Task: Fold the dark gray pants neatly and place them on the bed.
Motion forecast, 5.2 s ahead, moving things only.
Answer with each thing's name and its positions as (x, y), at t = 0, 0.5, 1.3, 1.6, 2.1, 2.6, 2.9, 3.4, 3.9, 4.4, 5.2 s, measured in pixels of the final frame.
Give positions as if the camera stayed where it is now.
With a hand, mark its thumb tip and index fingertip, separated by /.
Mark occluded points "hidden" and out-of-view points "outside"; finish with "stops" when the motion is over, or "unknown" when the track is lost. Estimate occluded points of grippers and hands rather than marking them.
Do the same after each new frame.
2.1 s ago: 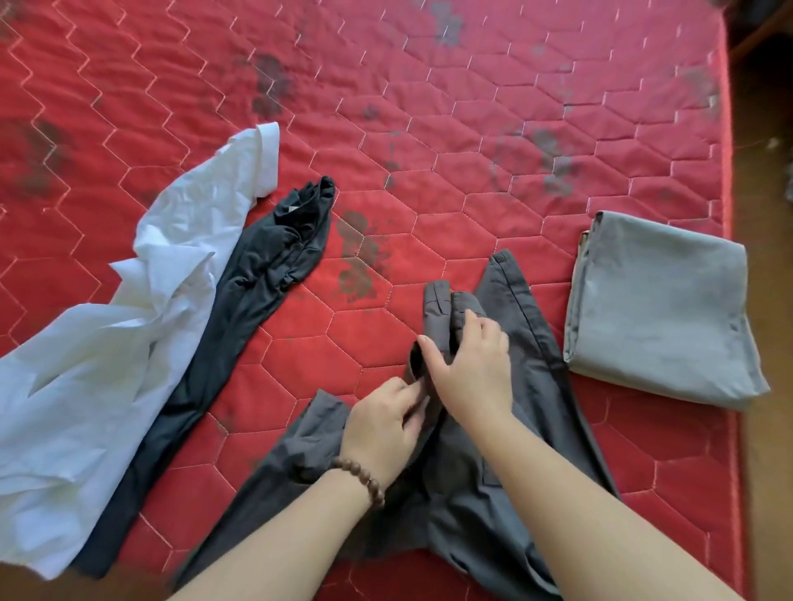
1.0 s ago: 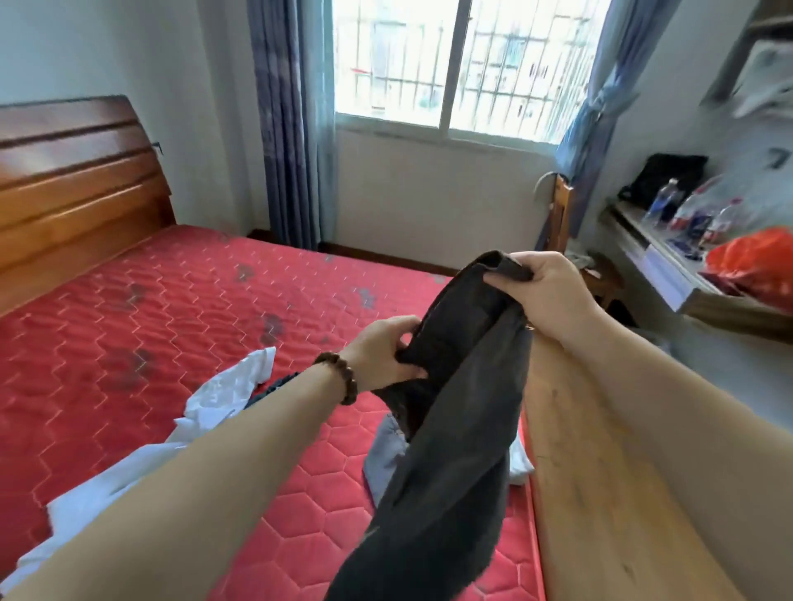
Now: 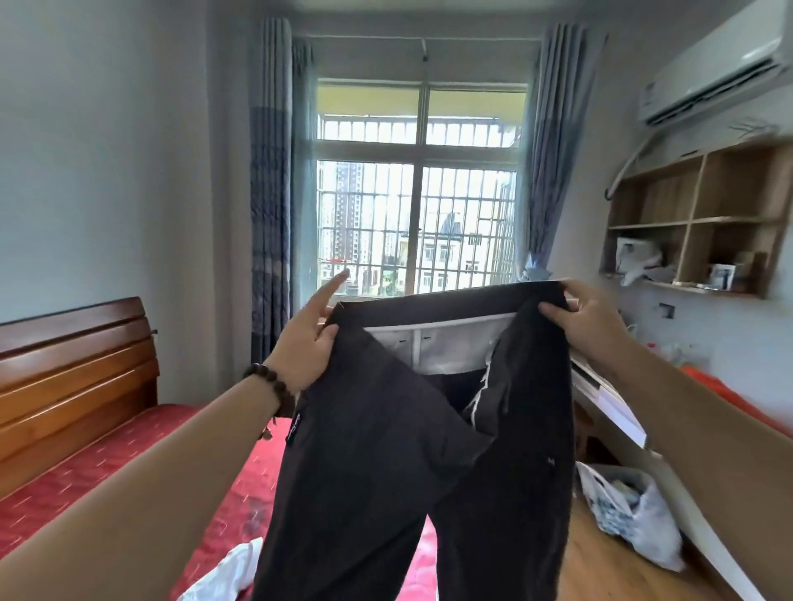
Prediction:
dark gray pants: (434, 471) (434, 502) (442, 492) (435, 490) (404, 471) (386, 478) (363, 456) (336, 432) (318, 436) (318, 488) outside
left hand: (332, 325)/(350, 275) (308, 405)/(320, 398) (313, 391)/(294, 397) (292, 334)/(281, 354) (250, 296)/(265, 301) (287, 333)/(281, 331) (339, 286)/(350, 297) (306, 273)/(305, 246) (279, 335)/(284, 324) (256, 350)/(259, 342) (235, 427)/(234, 426)
right hand: (537, 306)/(534, 285) (520, 310)/(508, 295) (556, 311)/(556, 312) (565, 307)/(568, 311) (566, 303)/(546, 302) (479, 319)/(472, 322) (363, 305)/(351, 317) (391, 305)/(416, 291) (357, 291)/(368, 282) (389, 334)/(387, 320) (458, 411)/(448, 395)

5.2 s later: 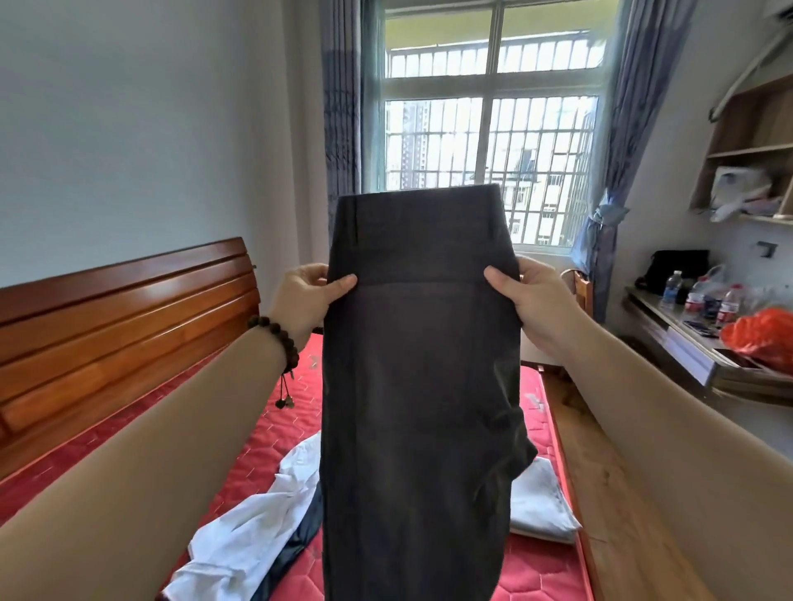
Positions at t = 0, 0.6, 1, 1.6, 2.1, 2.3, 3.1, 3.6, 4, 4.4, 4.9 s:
dark gray pants: (421, 415) (394, 431) (387, 435) (421, 579) (421, 579) (421, 579) (421, 579) (421, 579) (421, 579) (410, 562) (404, 549)
left hand: (356, 276)/(354, 276) (363, 360)/(362, 356) (370, 381)/(371, 379) (382, 402)/(380, 391) (404, 472)/(405, 458) (403, 471)/(404, 460) (381, 530)/(378, 518) (366, 592)/(361, 569) outside/(357, 586) outside outside
right hand: (484, 271)/(478, 262) (436, 351)/(438, 347) (428, 379)/(426, 375) (435, 403)/(443, 402) (412, 469)/(417, 456) (412, 469)/(418, 457) (399, 535)/(408, 523) (388, 583)/(398, 569) outside/(411, 594) outside outside

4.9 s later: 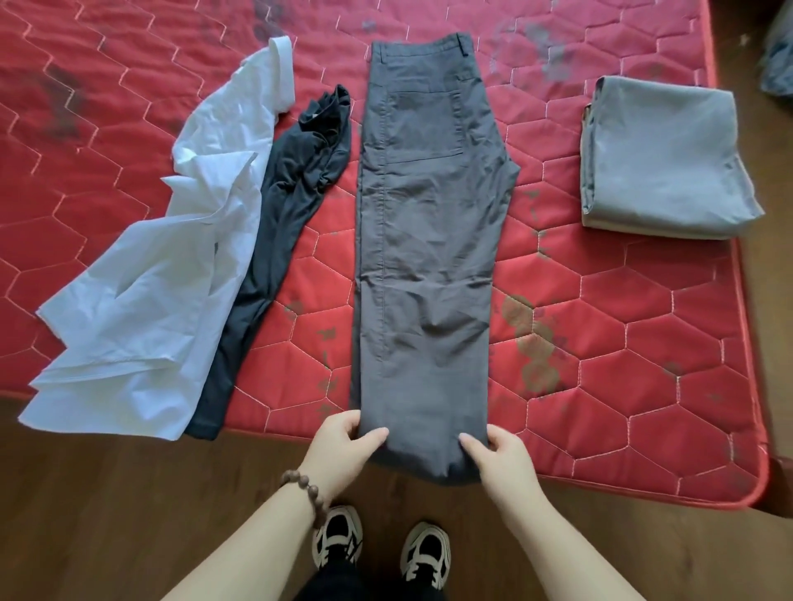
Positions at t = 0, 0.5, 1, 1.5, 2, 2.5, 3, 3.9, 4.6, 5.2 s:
dark gray pants: (428, 258) (427, 255) (427, 252) (422, 285) (426, 261) (428, 272) (419, 295) (416, 391) (418, 296) (414, 287)
left hand: (383, 429)/(387, 432) (383, 259)/(374, 223) (367, 392)/(351, 379) (367, 467)/(353, 481) (369, 391)/(355, 375) (389, 347)/(382, 359) (364, 478)/(343, 495) outside (348, 426)/(348, 411) (345, 418)/(345, 427)
right hand: (460, 435)/(456, 436) (485, 246)/(477, 228) (445, 403)/(461, 400) (450, 490)/(457, 503) (462, 408)/(474, 398) (464, 347)/(469, 362) (447, 434)/(453, 433) outside/(456, 593) (464, 432)/(483, 413) (462, 421)/(470, 418)

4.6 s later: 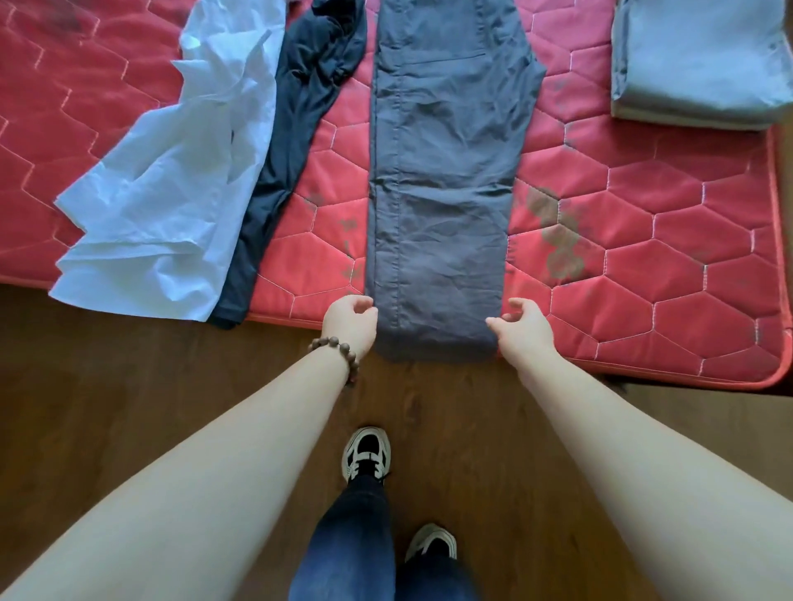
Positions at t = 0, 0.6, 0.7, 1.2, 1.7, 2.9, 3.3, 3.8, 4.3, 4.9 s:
left hand: (373, 308)/(372, 299) (370, 301)/(370, 309) (367, 298)/(368, 306) (372, 294)/(368, 301) (380, 301)/(372, 313) (432, 133)/(430, 101) (458, 99)/(457, 63) outside outside (439, 80)/(435, 42)
right hand: (488, 314)/(506, 300) (486, 306)/(494, 304) (478, 302)/(490, 298) (475, 298)/(472, 319) (485, 303)/(481, 314) (467, 132)/(472, 104) (464, 88)/(480, 53) outside outside (445, 82)/(455, 57)

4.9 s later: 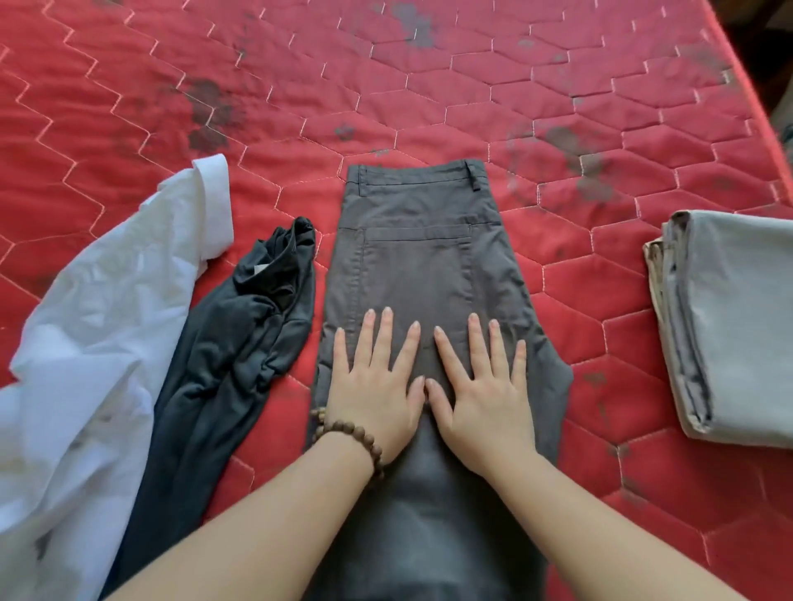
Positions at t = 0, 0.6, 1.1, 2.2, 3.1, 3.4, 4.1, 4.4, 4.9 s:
dark gray pants: (434, 390) (434, 390) (434, 390) (430, 538) (428, 417) (429, 401) (426, 385) stops
left hand: (420, 374)/(413, 318) outside/(392, 595) outside unknown
right hand: (431, 380)/(442, 331) outside/(438, 600) outside unknown

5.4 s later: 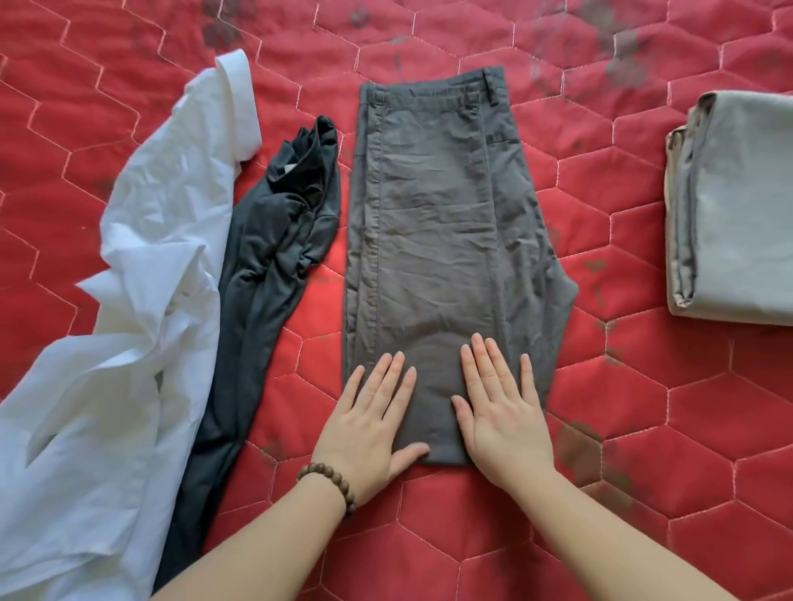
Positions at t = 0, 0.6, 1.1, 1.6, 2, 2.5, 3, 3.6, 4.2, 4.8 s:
dark gray pants: (446, 275) (445, 285) (448, 385) (450, 376) (436, 287) (433, 287) (436, 284) (436, 284) (438, 285) (453, 291)
left hand: (425, 445)/(405, 374) (358, 441)/(387, 415) (386, 555)/(417, 524) (363, 438)/(355, 420) (356, 227)/(348, 226) (358, 248)/(339, 264) (411, 242)/(393, 197) (437, 321)/(424, 282) (392, 311)/(378, 269) (402, 297)/(390, 242)
right hand: (457, 396)/(468, 351) (506, 461)/(490, 400) (549, 499)/(527, 445) (549, 410)/(554, 422) (501, 231)/(504, 231) (493, 254)/(500, 253) (421, 241)/(416, 199) (441, 319)/(437, 278) (478, 290)/(504, 246) (507, 290)/(504, 244)

